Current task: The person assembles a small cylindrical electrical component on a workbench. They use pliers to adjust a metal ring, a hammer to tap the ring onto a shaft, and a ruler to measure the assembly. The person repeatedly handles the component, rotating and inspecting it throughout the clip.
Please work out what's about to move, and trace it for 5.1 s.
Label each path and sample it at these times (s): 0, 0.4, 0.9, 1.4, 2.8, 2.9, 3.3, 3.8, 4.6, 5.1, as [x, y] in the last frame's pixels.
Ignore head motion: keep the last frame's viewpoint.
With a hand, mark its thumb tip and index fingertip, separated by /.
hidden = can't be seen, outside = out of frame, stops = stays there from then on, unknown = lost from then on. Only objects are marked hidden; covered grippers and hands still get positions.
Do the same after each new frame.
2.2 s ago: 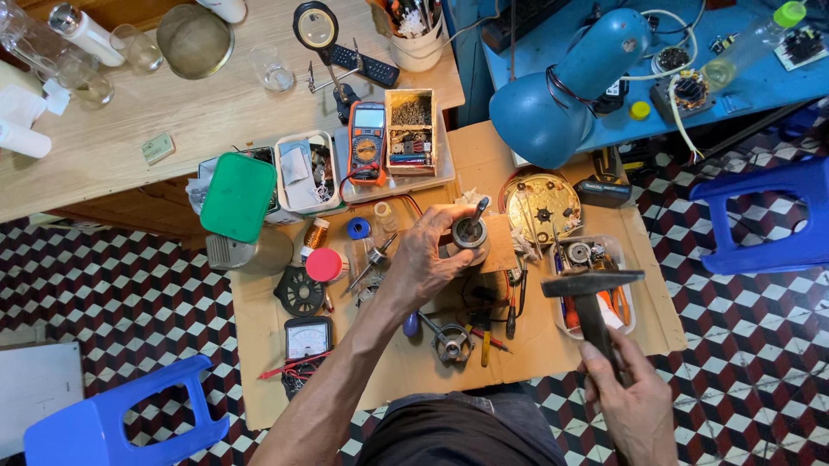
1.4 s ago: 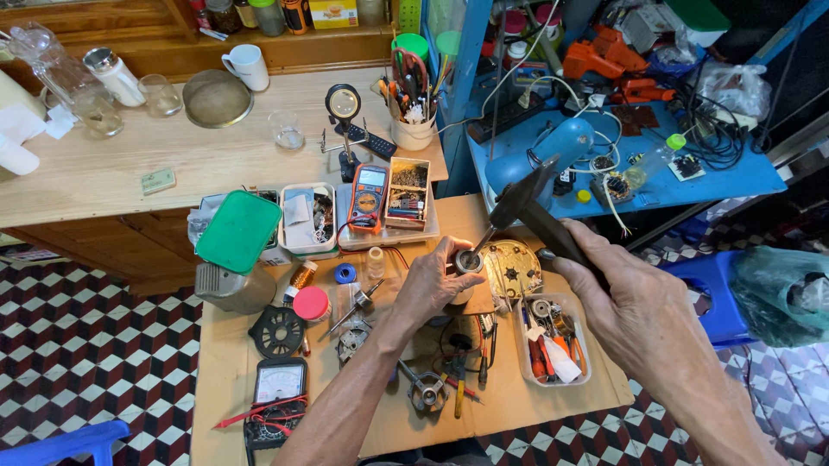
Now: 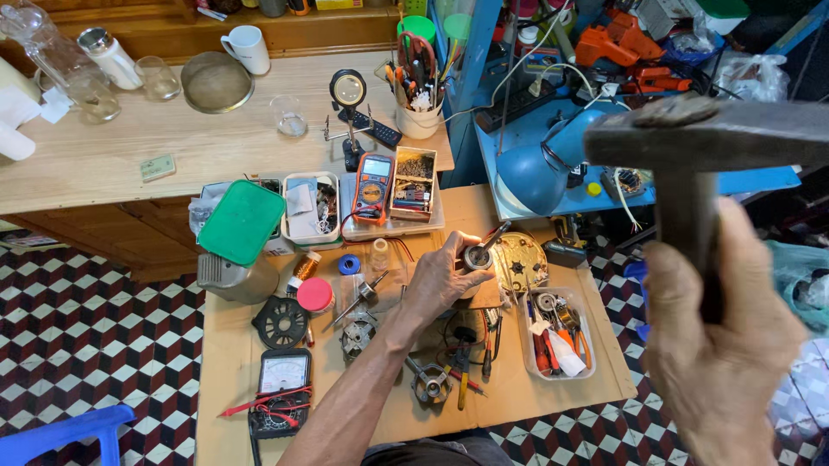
hammer with wooden handle: [689, 207] [745, 186] [712, 239] [533, 386] [622, 362] [615, 348] [597, 351] [594, 333] stops
cylindrical motor rotor on long steel shaft: [475, 256] [475, 257] [474, 259] [433, 234] [426, 251] [422, 251] [420, 259] [404, 272] [414, 266] [411, 267]
small black toothed ring: [518, 265] [518, 265] [518, 265] [518, 265] [518, 265] [518, 265] [518, 265] [539, 268] hidden hidden
left hand: [491, 276]/[476, 245] [491, 275]/[475, 245] [491, 278]/[474, 246] [433, 229]/[435, 217] [417, 244]/[421, 243] [415, 246]/[416, 243] [411, 255]/[412, 249] [396, 269]/[397, 267] [407, 264]/[410, 262] [404, 265]/[408, 267]
right hand: [639, 248]/[672, 196] [703, 253]/[723, 226] [687, 288]/[719, 247] [530, 395]/[546, 376] [614, 351]/[635, 355] [610, 339]/[627, 340] [600, 308]/[605, 306] [532, 275]/[536, 259] [534, 263]/[529, 256] [539, 258]/[530, 254]

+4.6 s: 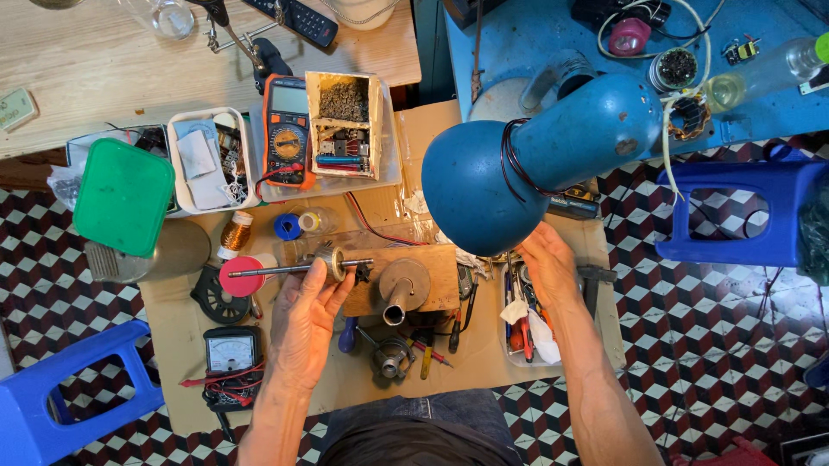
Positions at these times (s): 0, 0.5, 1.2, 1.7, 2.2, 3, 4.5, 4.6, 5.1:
cylindrical motor rotor on long steel shaft: [329, 265] [325, 267] [325, 272] [328, 272] [324, 267] [313, 265] [379, 383] [380, 389] [413, 382]
left hand: [315, 267]/[326, 256] [312, 268]/[324, 263] [313, 273]/[322, 260] [315, 272]/[324, 264] [310, 269]/[320, 263] [303, 267]/[307, 262] [369, 396]/[374, 369] [370, 402]/[376, 375] [403, 391]/[408, 368]
right hand: [518, 225]/[515, 210] [526, 218]/[517, 205] [520, 217]/[516, 202] [497, 225]/[499, 213] [492, 211]/[496, 196] [495, 207]/[511, 198] [454, 394]/[452, 380] [454, 396]/[452, 382] [459, 398]/[459, 371]

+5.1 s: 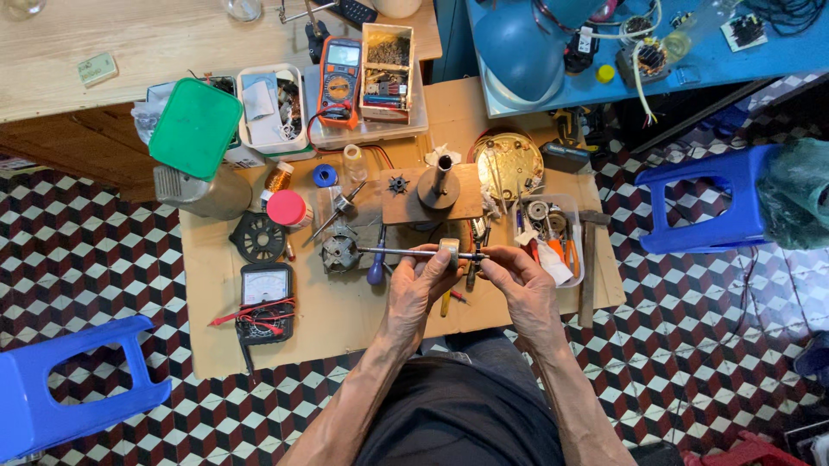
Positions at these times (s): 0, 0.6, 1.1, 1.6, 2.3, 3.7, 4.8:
cylindrical motor rotor on long steel shaft: [448, 254] [479, 236] [480, 228] [455, 217] [456, 214] [464, 215] [466, 214]
small black toothed ring: [477, 258] [496, 233] [492, 229] [468, 215] [470, 213] [477, 215] [478, 212]
left hand: [441, 254]/[442, 250] [463, 232]/[480, 228] [471, 227]/[484, 223] [449, 218]/[449, 205] [450, 217]/[449, 202] [458, 216]/[454, 204] [456, 210]/[459, 206]
right hand: [488, 264]/[486, 251] [508, 241]/[507, 227] [502, 235]/[500, 223] [480, 222]/[475, 206] [486, 216]/[478, 209] [491, 221]/[485, 211] [490, 222]/[490, 203]

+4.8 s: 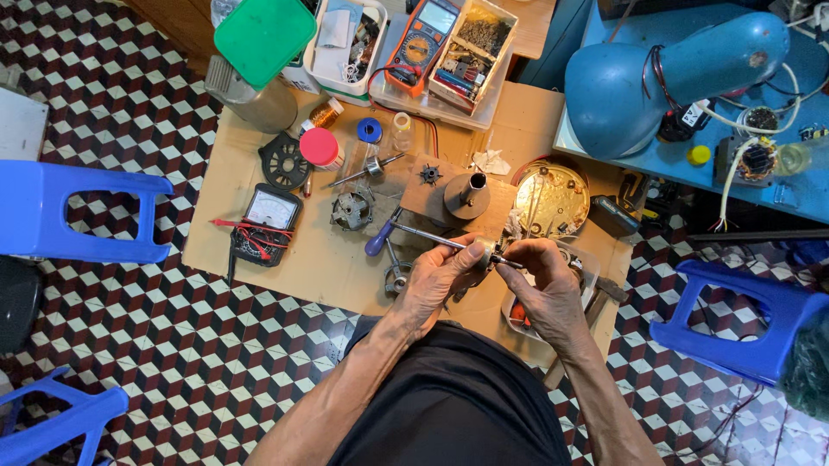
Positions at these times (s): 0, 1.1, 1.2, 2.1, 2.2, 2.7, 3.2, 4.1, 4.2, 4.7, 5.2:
cylindrical motor rotor on long steel shaft: [482, 254] [485, 251] [484, 252] [487, 250] [486, 251] [485, 253] [483, 252] [444, 190] [449, 167] [441, 187] [458, 212]
small black toothed ring: [495, 258] [500, 257] [498, 257] [499, 256] [498, 257] [500, 260] [495, 256] [461, 199] [465, 179] [457, 195] [471, 219]
left hand: [473, 248]/[481, 241] [477, 243]/[490, 246] [478, 243]/[490, 250] [477, 247]/[480, 233] [478, 250]/[481, 233] [481, 250]/[484, 237] [470, 247]/[480, 241] [440, 206]/[434, 168] [445, 178]/[440, 144] [435, 188]/[441, 165] [452, 222]/[451, 185]
right hand: [502, 273]/[511, 255] [505, 271]/[518, 256] [505, 273]/[517, 260] [510, 261]/[503, 253] [511, 262]/[504, 257] [511, 264]/[511, 261] [501, 270]/[506, 253] [606, 302]/[615, 306] [599, 311]/[605, 323] [581, 272]/[578, 263] [481, 226]/[475, 218]

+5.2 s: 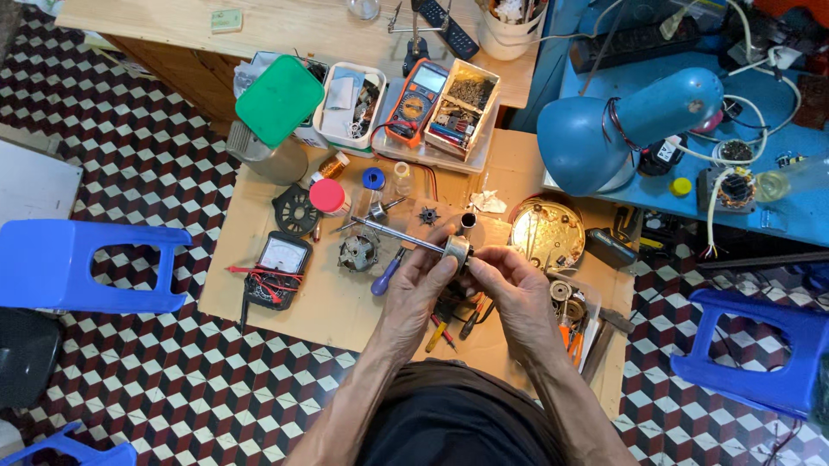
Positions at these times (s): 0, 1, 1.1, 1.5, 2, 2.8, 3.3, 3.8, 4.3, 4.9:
cylindrical motor rotor on long steel shaft: [456, 252] [465, 259] [467, 257] [466, 260] [465, 260] [470, 260] [470, 265] [458, 271] [461, 273] [462, 287]
small black toothed ring: [469, 259] [475, 265] [477, 264] [479, 266] [478, 268] [485, 268] [486, 271] [475, 275] [477, 279] [484, 297]
left hand: [450, 262]/[449, 228] [457, 254]/[464, 251] [458, 254]/[464, 247] [457, 270]/[460, 240] [459, 267]/[462, 240] [461, 269]/[465, 241] [465, 270]/[468, 246] [457, 267]/[454, 252] [458, 271]/[456, 253] [465, 304]/[472, 269]
right hand: [478, 265]/[473, 257] [479, 282]/[487, 271] [482, 281]/[488, 266] [490, 272]/[483, 265] [480, 283]/[482, 278] [490, 282]/[490, 275] [488, 290]/[495, 274] [475, 303]/[496, 257] [478, 297]/[483, 270] [489, 304]/[475, 310]

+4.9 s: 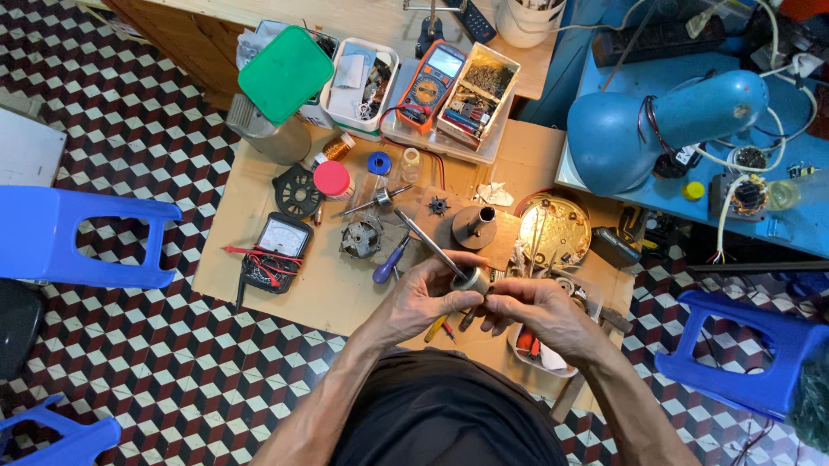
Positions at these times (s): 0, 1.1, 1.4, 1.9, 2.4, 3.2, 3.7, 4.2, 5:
hammer with wooden handle: [600, 343] [600, 343] [600, 343] [600, 343] [600, 343] [600, 343] [600, 343] [592, 356] [627, 336]
cylindrical motor rotor on long steel shaft: [471, 281] [449, 279] [442, 273] [454, 279] [464, 272] [405, 259] [412, 298] [426, 244] [480, 206]
small black toothed ring: [491, 291] [463, 286] [449, 279] [461, 282] [477, 280] [544, 264] [561, 234] stops
left hand: [474, 298]/[482, 263] [449, 269]/[454, 267] [433, 259]/[443, 266] [450, 265]/[456, 268] [463, 266]/[460, 256] [395, 247]/[403, 247] [404, 287]/[410, 285] [430, 244]/[423, 224] [500, 227]/[488, 192]
right hand: [496, 299]/[480, 304] [455, 308]/[465, 266] [448, 301]/[453, 261] [458, 299]/[466, 272] [473, 290]/[481, 273] [558, 262]/[553, 250] [550, 217]/[563, 199] [572, 347]/[589, 354] [602, 357]/[612, 341]

